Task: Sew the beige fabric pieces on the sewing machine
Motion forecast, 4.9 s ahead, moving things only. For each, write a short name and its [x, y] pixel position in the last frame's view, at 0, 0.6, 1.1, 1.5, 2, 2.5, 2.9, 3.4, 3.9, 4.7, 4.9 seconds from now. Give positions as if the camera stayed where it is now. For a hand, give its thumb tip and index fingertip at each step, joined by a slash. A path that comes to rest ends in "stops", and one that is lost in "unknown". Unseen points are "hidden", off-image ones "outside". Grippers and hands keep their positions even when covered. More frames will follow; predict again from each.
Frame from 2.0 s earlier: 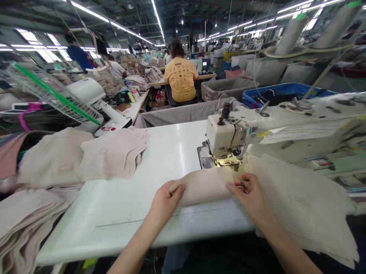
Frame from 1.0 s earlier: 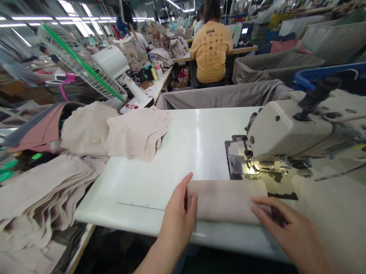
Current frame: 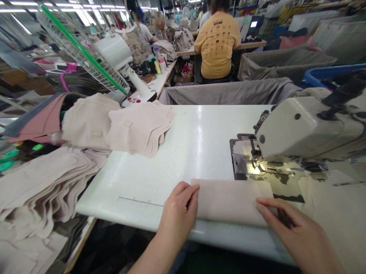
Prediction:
thread snips: [284, 217] [282, 217] [287, 209] [285, 211] [292, 213] [288, 221] [289, 214] [300, 214] [289, 217] [280, 216] [281, 217]
left hand: [195, 192]/[202, 189] [194, 191]/[202, 189] [198, 188]/[201, 187] [198, 188]/[201, 186] [198, 190]/[199, 186] [197, 189]/[197, 187] [199, 187]/[198, 185] [200, 190]/[194, 186] [199, 185]/[194, 193] [193, 192]/[192, 191] [193, 193]/[197, 193]
right hand: [261, 207]/[259, 205] [260, 207]/[259, 205] [264, 196]/[259, 200] [264, 199]/[259, 203] [268, 201]/[263, 205] [263, 211]/[258, 213] [264, 205]/[257, 202] [269, 202]/[266, 195] [264, 202]/[272, 184] [257, 203]/[252, 200] [258, 204]/[253, 202]

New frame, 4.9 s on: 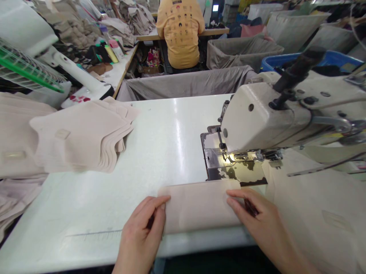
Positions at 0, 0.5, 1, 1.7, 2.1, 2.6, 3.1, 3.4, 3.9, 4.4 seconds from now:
folded beige fabric piece: [200, 206] [198, 207] [198, 207] [198, 207] [200, 206] [203, 209] [201, 209] [200, 204] [211, 172] [214, 165]
thread snips: [250, 207] [248, 205] [247, 205] [247, 203] [249, 204] [251, 205] [244, 211] [237, 212] [234, 210] [234, 201]
left hand: [163, 208]/[169, 204] [164, 208]/[168, 199] [164, 207]/[168, 198] [164, 207]/[168, 199] [163, 206]/[170, 200] [160, 207]/[171, 198] [162, 207]/[172, 193] [163, 199]/[172, 187] [210, 155]/[210, 142] [215, 147]/[218, 140]
right hand: [231, 199]/[227, 197] [230, 197]/[226, 195] [230, 196]/[225, 194] [230, 196]/[225, 193] [230, 197]/[226, 194] [231, 200]/[231, 194] [235, 208]/[227, 197] [236, 204]/[226, 194] [231, 204]/[227, 194] [232, 197]/[229, 191]

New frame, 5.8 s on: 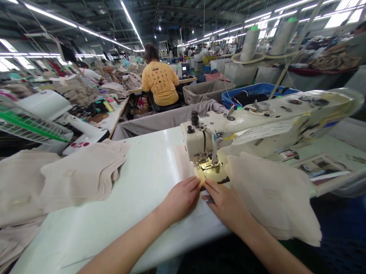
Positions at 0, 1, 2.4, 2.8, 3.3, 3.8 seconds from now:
folded beige fabric piece: [186, 166] [185, 158] [170, 172] [168, 170] [168, 171] [188, 201]
thread snips: [208, 199] [205, 191] [203, 184] [204, 196] [204, 196] [220, 192]
left hand: [200, 193]/[204, 189] [193, 175]/[198, 169] [196, 178]/[199, 174] [195, 176]/[198, 169] [195, 176]/[197, 169] [174, 179]/[174, 179]
right hand: [206, 197]/[203, 187] [204, 189]/[199, 180] [203, 183]/[199, 178] [205, 194]/[199, 184] [205, 194]/[200, 184] [221, 193]/[211, 183]

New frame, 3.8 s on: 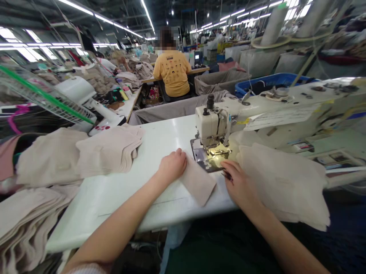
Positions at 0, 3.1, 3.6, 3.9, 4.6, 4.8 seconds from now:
folded beige fabric piece: [196, 180] [184, 171] [198, 173] stops
stack of beige fabric pieces: [281, 183] [269, 155] [263, 156] stops
left hand: [184, 161]/[184, 161] [227, 164]/[232, 162] [187, 172]/[189, 160] [189, 174]/[189, 160] [193, 181]/[188, 157] [192, 179]/[188, 157]
right hand: [228, 176]/[219, 166] [210, 165]/[212, 160] [214, 179]/[212, 166] [215, 180]/[213, 165] [215, 183]/[211, 162] [215, 183]/[211, 161]

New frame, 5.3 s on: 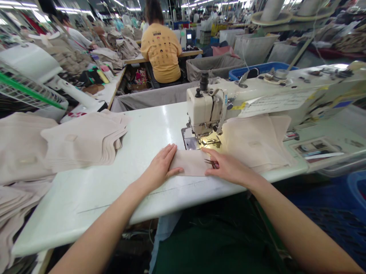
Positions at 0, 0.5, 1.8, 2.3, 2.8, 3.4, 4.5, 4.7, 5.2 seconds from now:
folded beige fabric piece: [190, 163] [190, 162] [189, 162] [191, 162] [170, 163] [172, 156] [174, 154] [175, 154] [173, 142]
thread snips: [213, 163] [214, 161] [210, 163] [216, 166] [208, 172] [207, 165] [209, 167] [210, 169] [204, 156]
left hand: [183, 169]/[177, 146] [182, 167]/[178, 146] [182, 169]/[176, 146] [180, 169]/[175, 146] [200, 165]/[204, 152] [199, 156]/[202, 147] [199, 163]/[203, 156] [200, 168]/[205, 161] [198, 154]/[202, 152]
right hand: [206, 173]/[201, 150] [207, 169]/[203, 152] [208, 171]/[203, 151] [211, 171]/[207, 166] [207, 171]/[200, 170] [209, 164]/[201, 160] [212, 166]/[202, 161] [213, 168]/[203, 162] [207, 155]/[198, 151]

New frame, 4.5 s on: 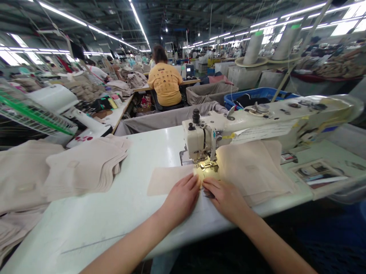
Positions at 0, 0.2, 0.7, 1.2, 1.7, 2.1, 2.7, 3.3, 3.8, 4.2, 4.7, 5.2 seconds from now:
folded beige fabric piece: [173, 180] [173, 180] [172, 167] [171, 162] [170, 164] [202, 209] [196, 193] [191, 175] [190, 174] [180, 184] [232, 185] [239, 192]
thread snips: [209, 194] [210, 197] [203, 182] [205, 190] [204, 190] [211, 198] [206, 189] [212, 192] [211, 192] [213, 194] [247, 197] [257, 210]
left hand: [198, 190]/[202, 182] [199, 196]/[204, 187] [196, 180]/[200, 177] [194, 175]/[199, 167] [193, 175]/[197, 167] [198, 194]/[201, 186] [195, 181]/[197, 174] [199, 200]/[203, 186] [195, 201]/[199, 186] [188, 213]/[192, 198] [195, 189]/[201, 182] [230, 187]/[241, 178]
right hand: [212, 193]/[201, 188] [213, 196]/[202, 189] [206, 180]/[197, 176] [206, 189]/[198, 182] [206, 189]/[198, 181] [213, 197]/[203, 191] [208, 189]/[201, 186] [211, 192]/[210, 194] [213, 192]/[209, 192] [213, 193]/[209, 192] [245, 196]/[234, 187] [255, 199]/[239, 190]

